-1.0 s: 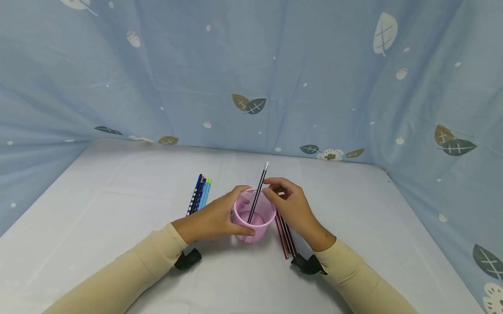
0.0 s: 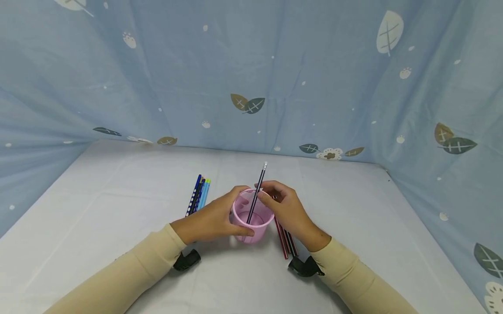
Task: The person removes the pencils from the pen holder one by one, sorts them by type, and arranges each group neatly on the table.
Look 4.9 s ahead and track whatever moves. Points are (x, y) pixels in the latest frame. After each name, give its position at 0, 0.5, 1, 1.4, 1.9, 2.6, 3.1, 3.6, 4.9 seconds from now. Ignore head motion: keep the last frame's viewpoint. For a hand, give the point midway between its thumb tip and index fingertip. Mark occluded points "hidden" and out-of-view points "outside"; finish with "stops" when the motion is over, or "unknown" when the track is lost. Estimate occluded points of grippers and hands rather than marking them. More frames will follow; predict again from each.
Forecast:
dark striped pencil with white eraser: (257, 193) (260, 194) (260, 194) (260, 194) (261, 194) (267, 191) (281, 183) (295, 179) (304, 171)
right hand: (255, 192) (257, 194) (256, 197) (256, 197) (258, 196) (265, 189) (279, 181) (295, 174) (302, 167)

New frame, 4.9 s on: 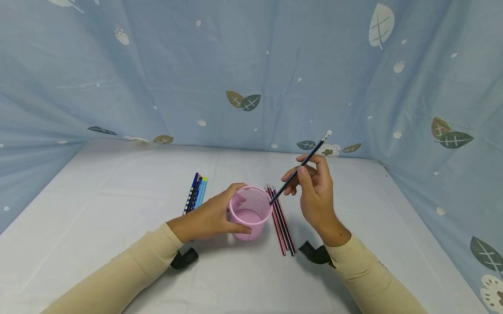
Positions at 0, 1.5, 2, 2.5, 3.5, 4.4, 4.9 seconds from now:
dark striped pencil with white eraser: (300, 167) (288, 177) (286, 183) (283, 191) (283, 204) (286, 206) (286, 211)
right hand: (298, 163) (286, 166) (284, 169) (280, 174) (278, 185) (278, 190) (277, 195)

